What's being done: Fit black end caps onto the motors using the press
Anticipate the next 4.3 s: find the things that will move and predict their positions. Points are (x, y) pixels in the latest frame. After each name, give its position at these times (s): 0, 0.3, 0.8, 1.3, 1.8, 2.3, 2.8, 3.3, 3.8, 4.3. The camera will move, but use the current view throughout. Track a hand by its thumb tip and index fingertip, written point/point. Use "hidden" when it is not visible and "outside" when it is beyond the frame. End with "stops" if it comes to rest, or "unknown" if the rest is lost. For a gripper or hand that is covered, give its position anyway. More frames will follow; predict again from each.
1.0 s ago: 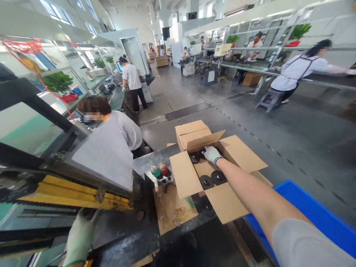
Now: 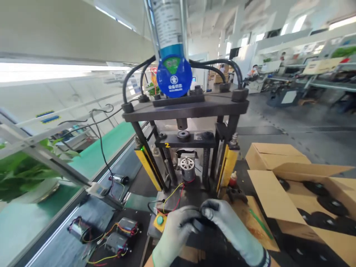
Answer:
black round end cap: (201, 219) (186, 176) (185, 159) (186, 162) (188, 159) (188, 160) stops
left hand: (195, 224)/(204, 217) (180, 183)/(185, 172) (183, 162)/(182, 153) (182, 161)/(182, 153) (182, 159)/(184, 154) (183, 158)/(184, 154) (182, 159)/(184, 155) (178, 185)/(176, 174) outside outside
right hand: (202, 209)/(203, 213) (193, 177)/(189, 169) (188, 156)/(185, 154) (191, 156)/(187, 154) (193, 156)/(188, 154) (193, 156)/(189, 155) (193, 158)/(189, 156) (195, 175)/(195, 163) (162, 253)/(159, 234) outside

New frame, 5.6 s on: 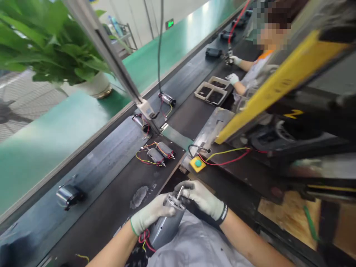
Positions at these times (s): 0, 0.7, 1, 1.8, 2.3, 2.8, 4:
grey cylindrical motor with wires: (167, 221) (275, 254) (290, 259) (245, 231) (241, 234) (256, 250) (242, 240)
thin green applicator stick: (309, 221) (309, 221) (309, 221) (309, 222) (305, 228) (331, 233) (311, 215)
left hand: (177, 211)/(182, 203) (272, 246)/(266, 234) (290, 252)/(274, 239) (241, 225)/(227, 221) (237, 225)/(225, 220) (253, 237)/(243, 231) (245, 230)/(236, 222)
right hand: (181, 192)/(176, 190) (285, 222)/(269, 220) (295, 228)/(274, 224) (320, 227)/(317, 231) (313, 234)/(312, 239) (340, 246)/(338, 252) (318, 224)/(313, 224)

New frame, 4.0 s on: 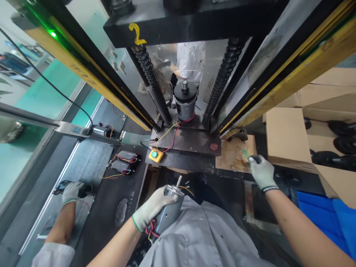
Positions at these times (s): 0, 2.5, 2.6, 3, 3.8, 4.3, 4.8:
grey cylindrical motor with wires: (170, 208) hidden (95, 218) (156, 174) (184, 111) (182, 103) (182, 103)
right hand: (249, 158)/(249, 160) (107, 200)/(116, 197) (115, 204)/(126, 210) (160, 162)/(155, 168) (186, 107)/(180, 104) (229, 143)/(211, 137) outside

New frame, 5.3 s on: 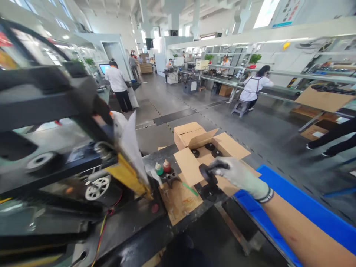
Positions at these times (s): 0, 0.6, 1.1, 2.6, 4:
black round end cap: (208, 175) outside (66, 205) (87, 193) (92, 192)
left hand: (143, 228)/(141, 206) outside (71, 211)/(71, 197) (71, 200)/(84, 186) (78, 197)/(83, 185)
right hand: (212, 170)/(210, 170) outside (71, 200)/(75, 192) (93, 182)/(91, 180) (98, 181)/(93, 178)

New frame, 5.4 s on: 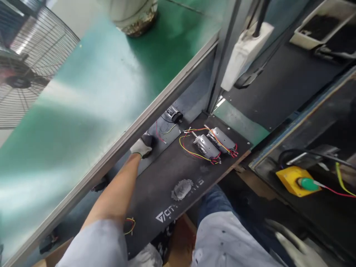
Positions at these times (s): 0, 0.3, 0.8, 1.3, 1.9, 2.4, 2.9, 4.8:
grey cylindrical motor with wires: (146, 142) (156, 148) hidden hidden hidden hidden hidden hidden
left hand: (155, 143)/(147, 139) (165, 149)/(156, 143) outside/(278, 252) unknown
right hand: (279, 233)/(272, 228) (306, 258)/(293, 248) outside/(338, 257) unknown

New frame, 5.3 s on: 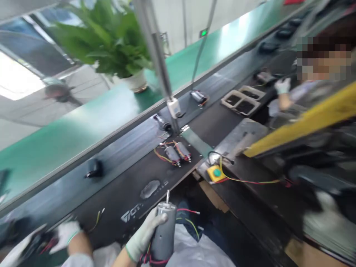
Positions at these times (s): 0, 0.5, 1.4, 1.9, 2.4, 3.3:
black round end cap: (247, 167) (179, 172) (133, 169) hidden hidden hidden
grey cylindrical motor with wires: (237, 175) (176, 179) (137, 178) hidden hidden hidden
grey cylindrical motor with wires: (164, 232) (123, 243) (126, 213) (235, 218) (318, 184) outside
left hand: (166, 215)/(171, 208) (126, 232)/(136, 219) (134, 212)/(143, 198) (240, 238)/(260, 229) (284, 188)/(278, 165) unknown

